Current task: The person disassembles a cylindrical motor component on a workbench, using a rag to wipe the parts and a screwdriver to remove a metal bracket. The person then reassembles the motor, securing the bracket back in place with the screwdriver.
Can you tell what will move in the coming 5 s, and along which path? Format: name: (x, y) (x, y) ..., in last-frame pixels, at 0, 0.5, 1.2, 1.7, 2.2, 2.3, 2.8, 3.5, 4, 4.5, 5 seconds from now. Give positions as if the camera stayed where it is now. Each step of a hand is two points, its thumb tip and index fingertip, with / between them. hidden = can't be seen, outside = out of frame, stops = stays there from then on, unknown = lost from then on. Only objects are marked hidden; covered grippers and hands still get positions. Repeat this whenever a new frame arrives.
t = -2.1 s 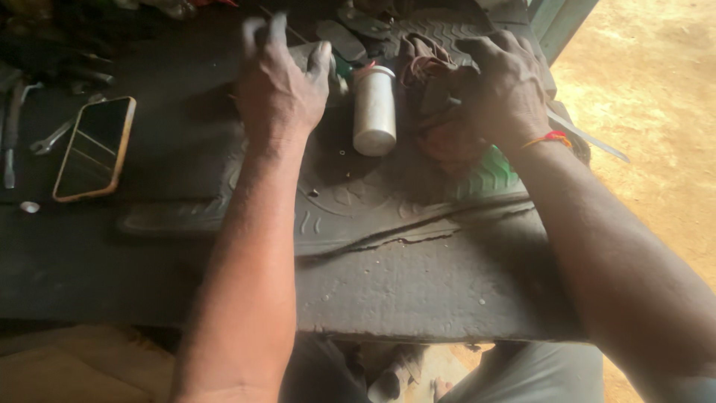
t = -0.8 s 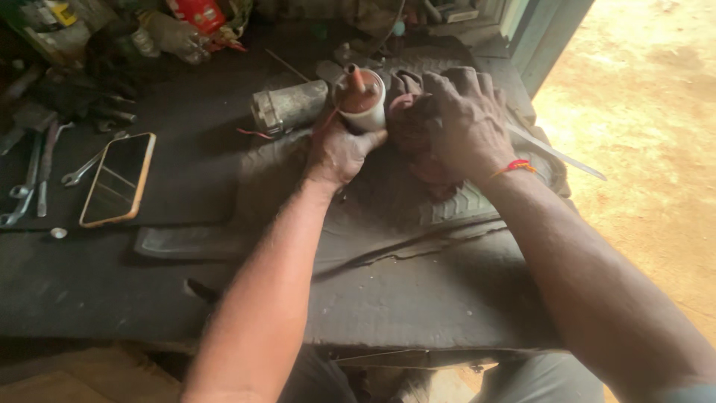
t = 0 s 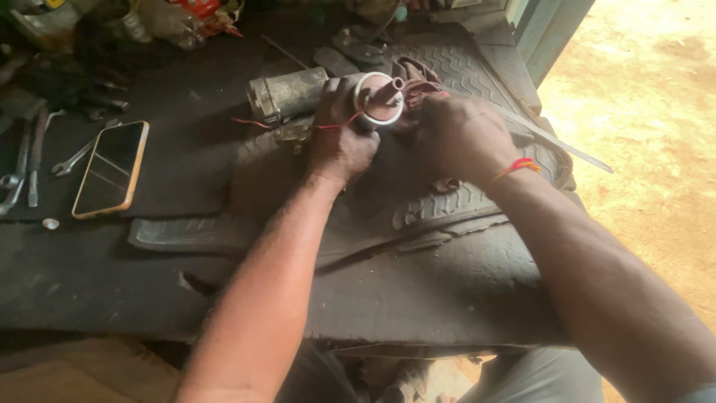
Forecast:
white cylindrical coil with red-brown cap: (375, 105) (372, 115) (373, 101) (336, 71) (438, 116) (449, 105) (495, 99) (377, 162) stops
dark red rag: (420, 106) (405, 137) (402, 149) (422, 87) (406, 80) (406, 80) (406, 80) (406, 80) (435, 98) (329, 83) (234, 82)
left hand: (366, 119)/(366, 84) (384, 120)/(401, 95) (381, 114)/(380, 83) (367, 95)/(353, 63) (438, 179)/(417, 144) (431, 191)/(409, 177) (309, 47)/(304, 40) (373, 88)/(368, 92) (402, 107)/(381, 76) (327, 55)/(331, 15) (190, 34)/(196, 4)
right hand: (417, 141)/(425, 123) (401, 125)/(391, 78) (391, 103)/(411, 79) (452, 70)/(472, 31) (424, 117)/(442, 48) (438, 100)/(462, 35) (525, 50)/(485, 60) (366, 141)/(381, 104) (481, 54)/(472, 40) (411, 119)/(417, 76) (485, 49)/(471, 54)

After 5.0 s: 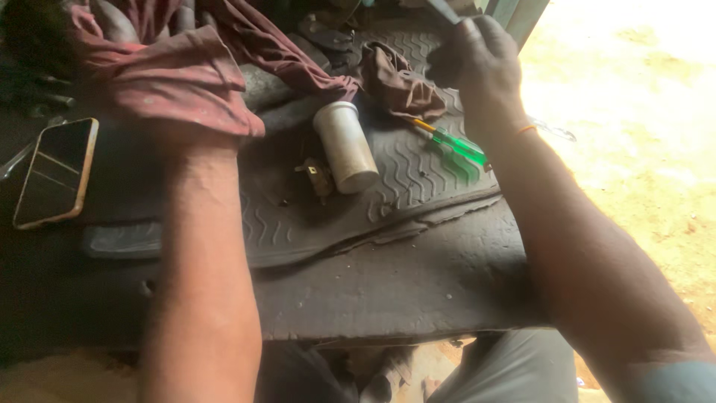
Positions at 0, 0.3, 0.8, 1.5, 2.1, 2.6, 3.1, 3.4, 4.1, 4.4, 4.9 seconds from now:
white cylindrical coil with red-brown cap: (346, 147) (346, 147) (346, 147) (346, 147) (346, 147) (346, 147) (346, 147) (346, 147) (344, 146) (390, 84) (410, 55)
dark red rag: (185, 76) (234, 82) (302, 116) (355, 143) (205, 109) (150, 117) stops
metal clamp bracket: hidden hidden hidden hidden (388, 72) (391, 42) (353, 89) (369, 83) (318, 33) (301, 35) (326, 105)
long flat metal blade: (543, 125) (497, 107) (483, 106) (508, 116) stops
left hand: (128, 22)/outside (189, 22)/outside (273, 42)/(292, 19) (350, 74)/(362, 50) (135, 46)/(125, 22) (300, 55)/(306, 49) (340, 94)/(346, 81) (335, 73)/(346, 74) (266, 43)/(286, 31) (262, 45)/(276, 39) (296, 105)/(300, 66)
right hand: (459, 32)/(444, 38) (406, 81)/(406, 78) (371, 103)/(396, 94) (390, 59)/(385, 46) (395, 99)/(398, 87) (397, 83)/(411, 75) (375, 127)/(381, 94) (391, 111)/(402, 46) (332, 147)/(359, 112) (395, 82)/(380, 83) (421, 43)/(406, 39)

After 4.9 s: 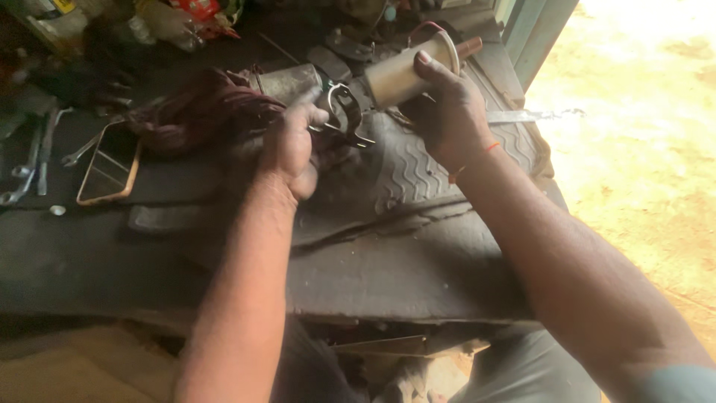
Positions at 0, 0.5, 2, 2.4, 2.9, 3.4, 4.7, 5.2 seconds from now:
white cylindrical coil with red-brown cap: (412, 71) (384, 92) (368, 114) (362, 122) (365, 121) (367, 122) (350, 104) (350, 103)
metal clamp bracket: (345, 114) (345, 127) (370, 148) (367, 147) (371, 144) (366, 145) (350, 114) (346, 100)
left hand: (319, 113)/(325, 84) (336, 132)/(341, 97) (332, 128)/(358, 128) (332, 122)/(363, 127) (323, 114)/(348, 118) (322, 105)/(344, 102) (322, 109)/(339, 100) (328, 109)/(329, 104)
right hand: (423, 62)/(415, 59) (389, 95)/(407, 54) (400, 75)/(372, 91) (390, 89)/(371, 97) (397, 139)/(377, 109) (374, 162)/(370, 105) (350, 134)/(382, 96) (362, 138)/(369, 98)

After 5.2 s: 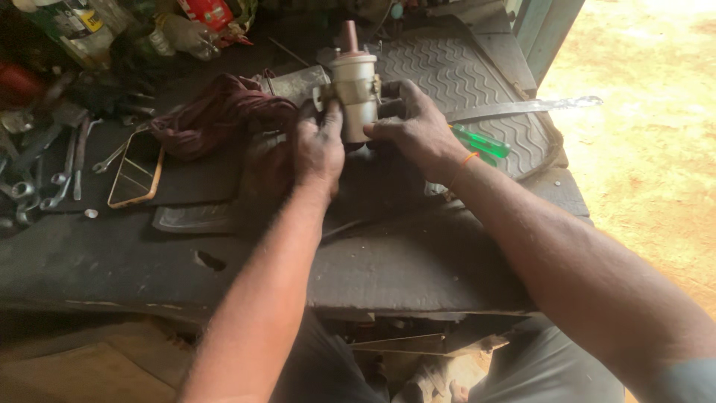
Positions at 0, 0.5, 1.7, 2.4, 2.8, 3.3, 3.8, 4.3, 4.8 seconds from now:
white cylindrical coil with red-brown cap: (356, 94) (372, 89) (376, 92) (366, 108) (365, 111) (366, 112) (367, 112) (368, 104) (370, 99)
metal clamp bracket: (354, 92) (370, 89) (373, 91) (364, 125) (364, 131) (366, 133) (364, 129) (366, 117) (369, 107)
left hand: (337, 102)/(338, 97) (357, 115)/(330, 82) (364, 118)/(345, 86) (378, 151)/(341, 80) (376, 165)/(337, 80) (371, 159)/(350, 92) (376, 166)/(351, 92) (371, 134)/(351, 103) (371, 126)/(353, 95)
right hand: (370, 129)/(377, 89) (366, 130)/(383, 88) (370, 130)/(388, 103) (376, 144)/(390, 91) (373, 141)/(380, 93) (376, 140)/(380, 99) (377, 132)/(381, 98) (379, 119)/(376, 88) (482, 63)/(501, 59)

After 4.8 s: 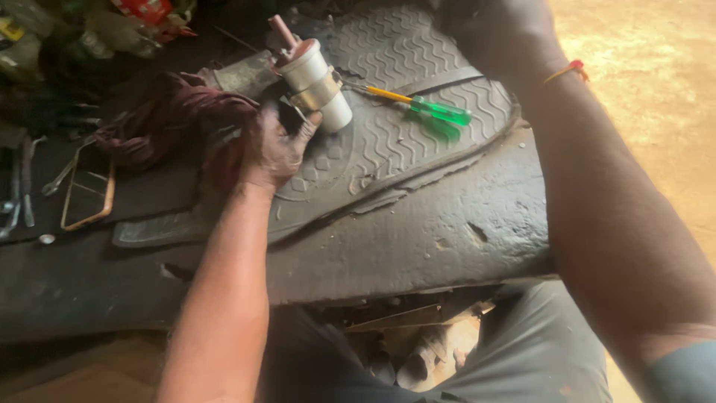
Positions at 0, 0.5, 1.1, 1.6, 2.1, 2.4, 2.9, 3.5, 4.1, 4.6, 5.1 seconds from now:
green and yellow screwdriver: (418, 104) (436, 82) (425, 135) (422, 132) (426, 135) (427, 135) (422, 137) (418, 150) (412, 150) (410, 144) (408, 142)
left hand: (322, 115)/(298, 84) (325, 115)/(299, 85) (329, 115)/(305, 90) stops
right hand: (431, 30)/(452, 22) (450, 90)/(456, 92) (423, 153)/(425, 145) (416, 154)/(419, 141) (419, 153)/(421, 141) (420, 153)/(424, 142) (416, 152)/(420, 140) (423, 166)/(428, 150) (429, 175)/(420, 159) (428, 166)/(421, 144) (421, 161)/(424, 137)

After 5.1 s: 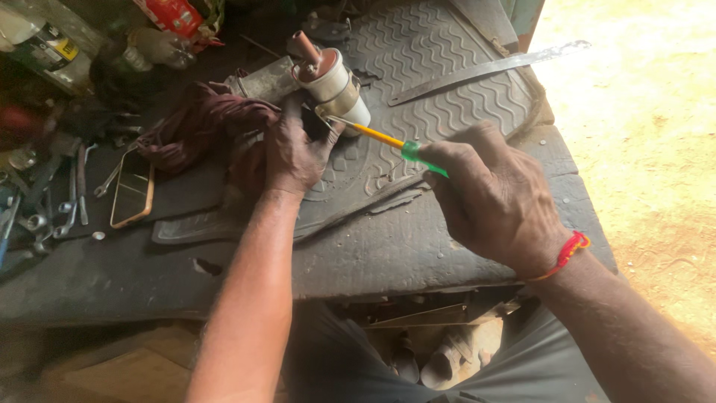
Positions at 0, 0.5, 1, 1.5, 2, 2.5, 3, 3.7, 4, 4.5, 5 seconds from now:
white cylindrical coil with red-brown cap: (335, 91) (335, 90) (336, 92) (337, 91) (339, 91) (338, 97) (334, 98) (352, 111) (356, 109) stops
metal clamp bracket: (338, 102) (340, 102) (341, 104) (341, 103) (342, 103) (340, 108) (339, 117) (358, 128) (362, 125) (338, 130) (339, 122)
green and yellow screwdriver: (412, 150) (417, 151) (417, 149) (419, 154) (457, 139) (447, 179) stops
left hand: (347, 120)/(318, 97) (348, 120)/(321, 91) (347, 119)/(320, 85) (347, 119)/(317, 90) (346, 122)/(313, 87) (340, 126)/(308, 91) (345, 137)/(309, 89) (365, 149)/(341, 89) (366, 147)/(339, 88) (367, 148)/(333, 88) (359, 137)/(336, 88)
right hand: (427, 169)/(429, 144) (430, 164)/(441, 136) (429, 168)/(440, 141) (428, 169)/(440, 137) (474, 140)/(473, 132) (420, 151)/(420, 129) (355, 133)/(346, 81) (366, 99)/(335, 62) (372, 79)/(363, 66) (341, 131)/(342, 61) (349, 116)/(345, 65)

